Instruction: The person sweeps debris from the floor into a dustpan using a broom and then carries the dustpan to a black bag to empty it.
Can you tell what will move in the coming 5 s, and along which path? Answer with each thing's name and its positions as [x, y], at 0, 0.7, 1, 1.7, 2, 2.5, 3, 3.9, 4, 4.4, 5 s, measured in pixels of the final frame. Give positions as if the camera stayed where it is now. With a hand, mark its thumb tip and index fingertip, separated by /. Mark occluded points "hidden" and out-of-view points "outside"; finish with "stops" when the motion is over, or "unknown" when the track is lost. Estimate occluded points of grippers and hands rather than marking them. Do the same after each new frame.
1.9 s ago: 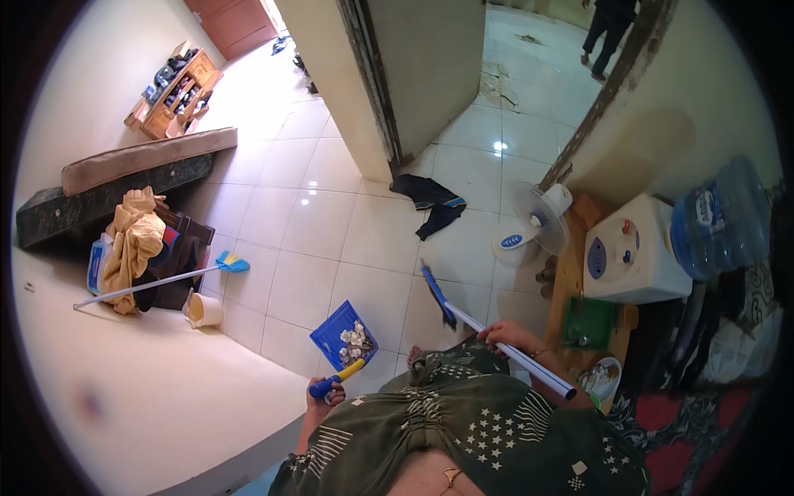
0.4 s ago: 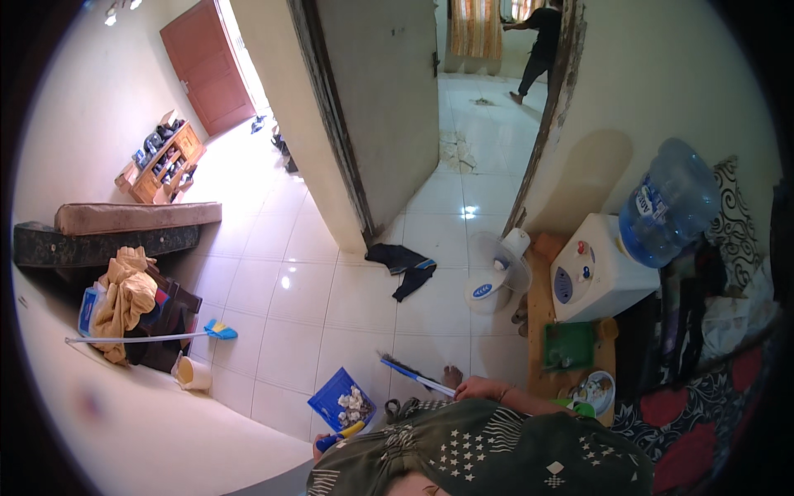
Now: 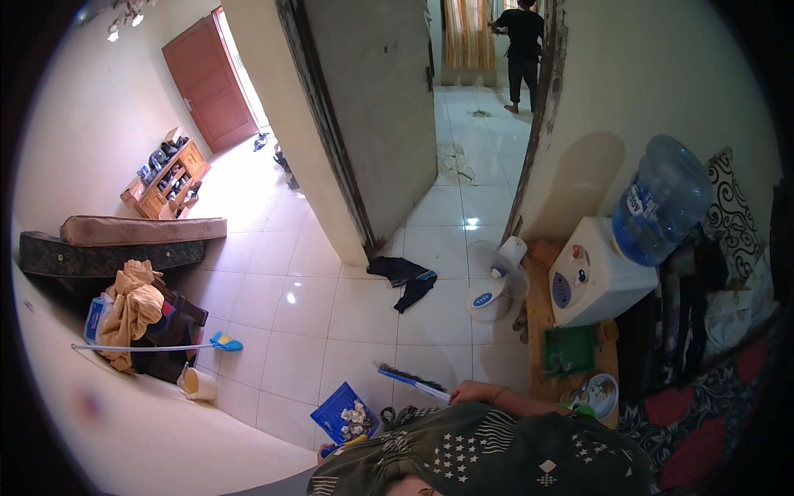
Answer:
blue dustpan with yellow and blue handle: [345, 417] [367, 414] [369, 400] [387, 326] [398, 271] [418, 201] [443, 155] [462, 137] [464, 137] [473, 117] [480, 110]
blue broom with dark bristles: [432, 391] [463, 402] [462, 392] [453, 321] [461, 254] [478, 186] [493, 171] [515, 142] [520, 144] [535, 136] [530, 127]
left hand: [328, 439]/[340, 445] [350, 445]/[364, 450] [356, 433]/[367, 439] [364, 352]/[369, 359] [374, 294]/[375, 303] [397, 211]/[398, 217] [426, 160]/[427, 163] [456, 143]/[456, 146] [460, 141]/[460, 144] [463, 120]/[465, 123] [473, 110]/[474, 113]
right hand: [451, 407]/[450, 405] [494, 408]/[484, 411] [493, 403]/[487, 406] [473, 339]/[466, 340] [472, 274]/[467, 279] [481, 200]/[478, 204] [491, 181]/[494, 184] [516, 148]/[516, 153] [522, 150]/[521, 154] [540, 142]/[539, 144] [536, 137]/[539, 138]

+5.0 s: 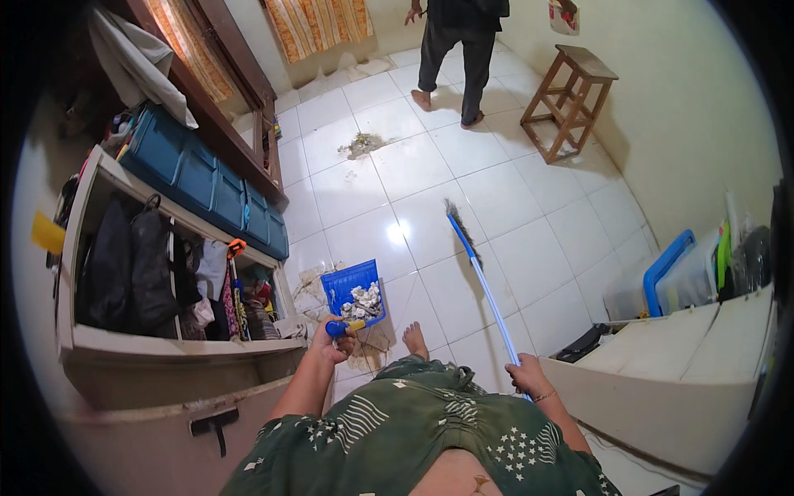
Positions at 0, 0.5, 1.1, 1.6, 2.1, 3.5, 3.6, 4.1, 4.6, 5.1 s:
blue dustpan with yellow and blue handle: [355, 296] [369, 226] [370, 174] [361, 155] [359, 133] [355, 152] [354, 151] [364, 152] [367, 150] [374, 169]
blue broom with dark bristles: [491, 300] [479, 207] [434, 122] [399, 88] [397, 100] [402, 104] [402, 102] [423, 109] [402, 87] [412, 112]
left hand: [339, 316]/[345, 326] [358, 242]/[365, 251] [374, 192]/[378, 197] [371, 166]/[374, 172] [366, 142]/[368, 149] [369, 153]/[370, 158] [369, 153]/[370, 157] [375, 160]/[377, 164] [383, 166]/[386, 172] [390, 180]/[392, 186]
right hand: [508, 367]/[513, 369] [523, 264]/[526, 265] [479, 142]/[482, 142] [423, 91]/[422, 90] [420, 101]/[422, 102] [439, 77]/[428, 83] [442, 72]/[432, 78] [461, 97]/[451, 99] [440, 69]/[427, 73] [453, 73]/[438, 83]

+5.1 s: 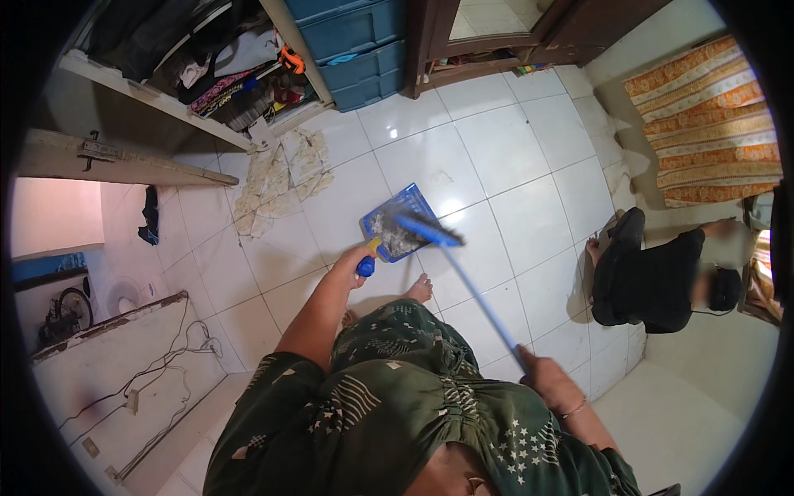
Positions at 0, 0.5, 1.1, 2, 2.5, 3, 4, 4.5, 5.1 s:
blue dustpan with yellow and blue handle: [397, 227] [333, 254] [343, 261] [349, 273] [314, 287] [309, 301] [298, 334] [297, 341] [272, 349]
blue broom with dark bristles: [475, 293] [458, 219] [494, 355] [421, 364] [385, 365] [441, 276] [402, 294] [330, 279] [322, 329]
left hand: [373, 253]/[368, 255] [302, 298]/[302, 301] [296, 292]/[293, 294] [301, 293]/[295, 290] [274, 315]/[272, 314] [278, 350]/[277, 353] [283, 380]/[287, 384] [287, 389]/[294, 390] [273, 400]/[280, 402]
right hand: [529, 373]/[523, 341] [461, 250]/[466, 246] [494, 419]/[499, 411] [435, 441]/[441, 422] [411, 436]/[417, 420] [453, 315]/[457, 308] [443, 325]/[441, 312] [372, 306]/[369, 291] [425, 378]/[407, 351]

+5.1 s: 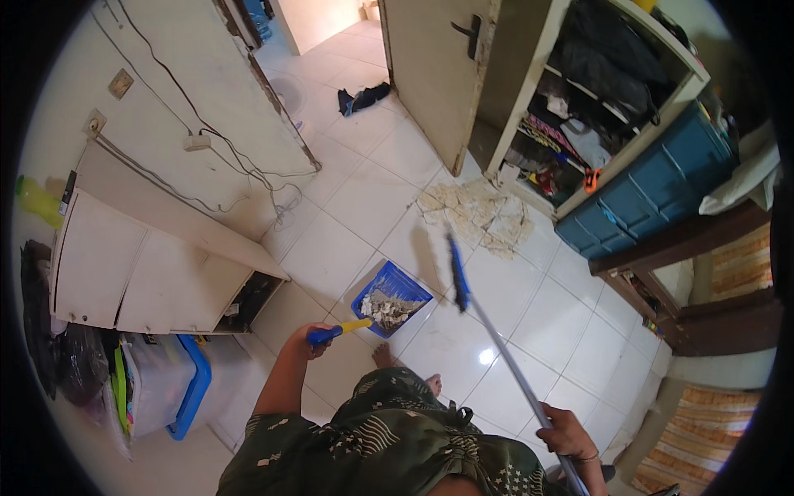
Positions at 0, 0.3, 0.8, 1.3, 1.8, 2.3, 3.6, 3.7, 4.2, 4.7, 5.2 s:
blue dustpan with yellow and blue handle: [391, 300] [359, 250] [332, 138] [344, 61] [327, 38] [321, 28] outside outside outside outside outside
blue broom with dark bristles: [500, 345] [534, 314] [490, 275] [424, 116] hidden hidden hidden hidden hidden hidden outside
left hand: [330, 324]/[333, 332] [319, 280]/[322, 289] [307, 161]/[308, 168] [314, 79]/[318, 83] [318, 45]/[321, 48] [306, 36]/[310, 40] outside outside outside outside outside
right hand: [541, 432]/[538, 409] [551, 393]/[552, 382] [521, 320]/[525, 319] [467, 127]/[471, 130] [423, 88]/[425, 94] [376, 40]/[377, 45] [376, 3]/[376, 8] [377, 1]/[376, 5] outside outside outside

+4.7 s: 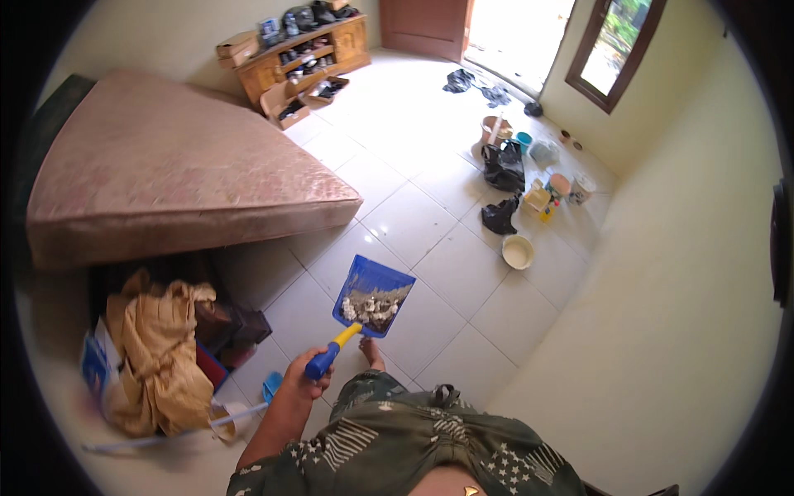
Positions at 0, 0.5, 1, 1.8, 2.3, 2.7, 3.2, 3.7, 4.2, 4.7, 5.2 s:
blue dustpan with yellow and blue handle: [372, 298] [393, 158] [374, 108] [412, 29] [447, 17] [453, 16] [473, 19] [488, 18] [502, 15] [514, 20] [525, 19]
blue broom with dark bristles: hidden [501, 319] [467, 136] [418, 48] [409, 40] [428, 26] [451, 13] [451, 26] [432, 20] [457, 10] [474, 5]
left hand: [323, 347]/[329, 355] [342, 185]/[343, 195] [349, 113]/[350, 122] [410, 30]/[410, 34] [440, 17]/[441, 21] [455, 18]/[456, 21] [471, 12]/[472, 16] [459, 24]/[459, 26] [441, 26]/[437, 25] [458, 10]/[455, 9] [476, 7]/[474, 5]
right hand: [538, 445]/[533, 450] [533, 314]/[520, 337] [489, 139]/[480, 145] [418, 43]/[412, 51] [421, 39]/[416, 42] [452, 28]/[449, 33] [464, 32]/[466, 27] [485, 22]/[487, 21] [507, 18]/[509, 18] [521, 23]/[522, 23] [536, 24]/[537, 22]

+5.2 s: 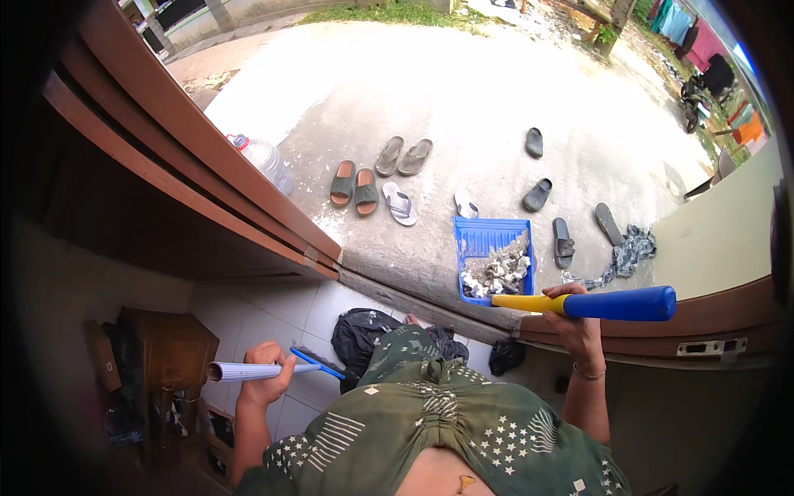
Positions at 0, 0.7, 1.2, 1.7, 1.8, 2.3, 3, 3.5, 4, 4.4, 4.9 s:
blue dustpan with yellow and blue handle: [495, 263] [551, 209] [529, 150] [547, 86] [548, 79] [546, 60] [547, 43] [538, 39] [536, 33] [536, 22] [540, 19]
blue broom with dark bristles: [279, 370] [263, 284] [396, 2] outside outside outside outside outside outside outside outside
left hand: [293, 359]/[280, 367] [314, 276]/[293, 283] outside outside outside outside outside outside outside outside outside
right hand: [547, 316]/[553, 301] [583, 228]/[588, 213] [570, 174]/[573, 164] [587, 99]/[589, 93] [586, 90]/[589, 85] [581, 70]/[583, 66] [569, 48]/[571, 47] [556, 43]/[559, 42] [549, 36]/[551, 35] [549, 26]/[550, 25] [551, 17]/[552, 19]

